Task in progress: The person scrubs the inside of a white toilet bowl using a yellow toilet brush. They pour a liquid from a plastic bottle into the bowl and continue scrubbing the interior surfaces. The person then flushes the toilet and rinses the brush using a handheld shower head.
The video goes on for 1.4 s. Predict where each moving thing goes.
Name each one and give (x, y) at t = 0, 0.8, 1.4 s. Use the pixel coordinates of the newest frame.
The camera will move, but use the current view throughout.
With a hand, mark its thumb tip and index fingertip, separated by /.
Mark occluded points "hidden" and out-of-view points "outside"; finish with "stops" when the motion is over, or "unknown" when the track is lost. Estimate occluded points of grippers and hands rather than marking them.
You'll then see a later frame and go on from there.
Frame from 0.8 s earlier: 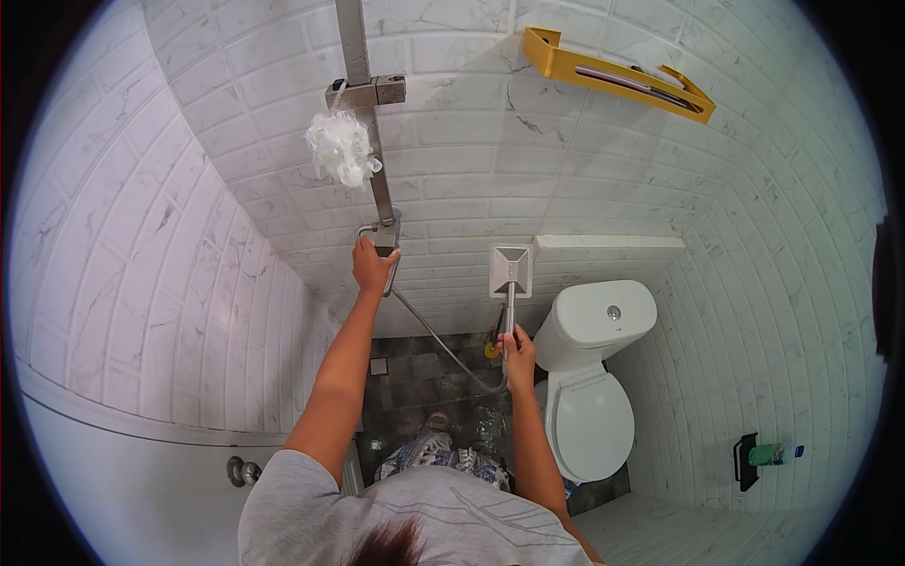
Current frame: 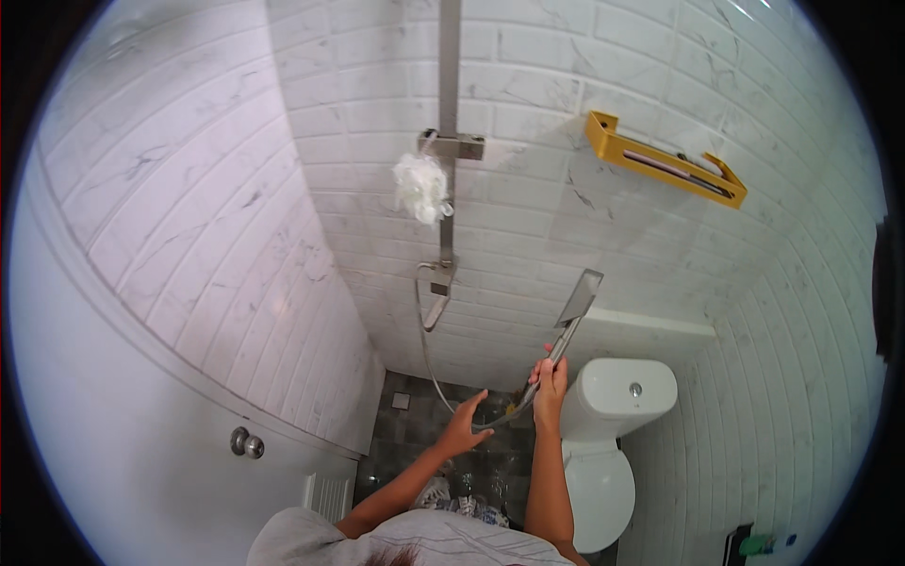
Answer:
handheld shower head: (574, 314) (460, 298) (411, 308)
left hand: (491, 429)/(482, 393) (450, 421)/(439, 388) (411, 433)/(390, 407)
right hand: (550, 359)/(546, 349) (459, 354)/(465, 338) (416, 360)/(424, 348)

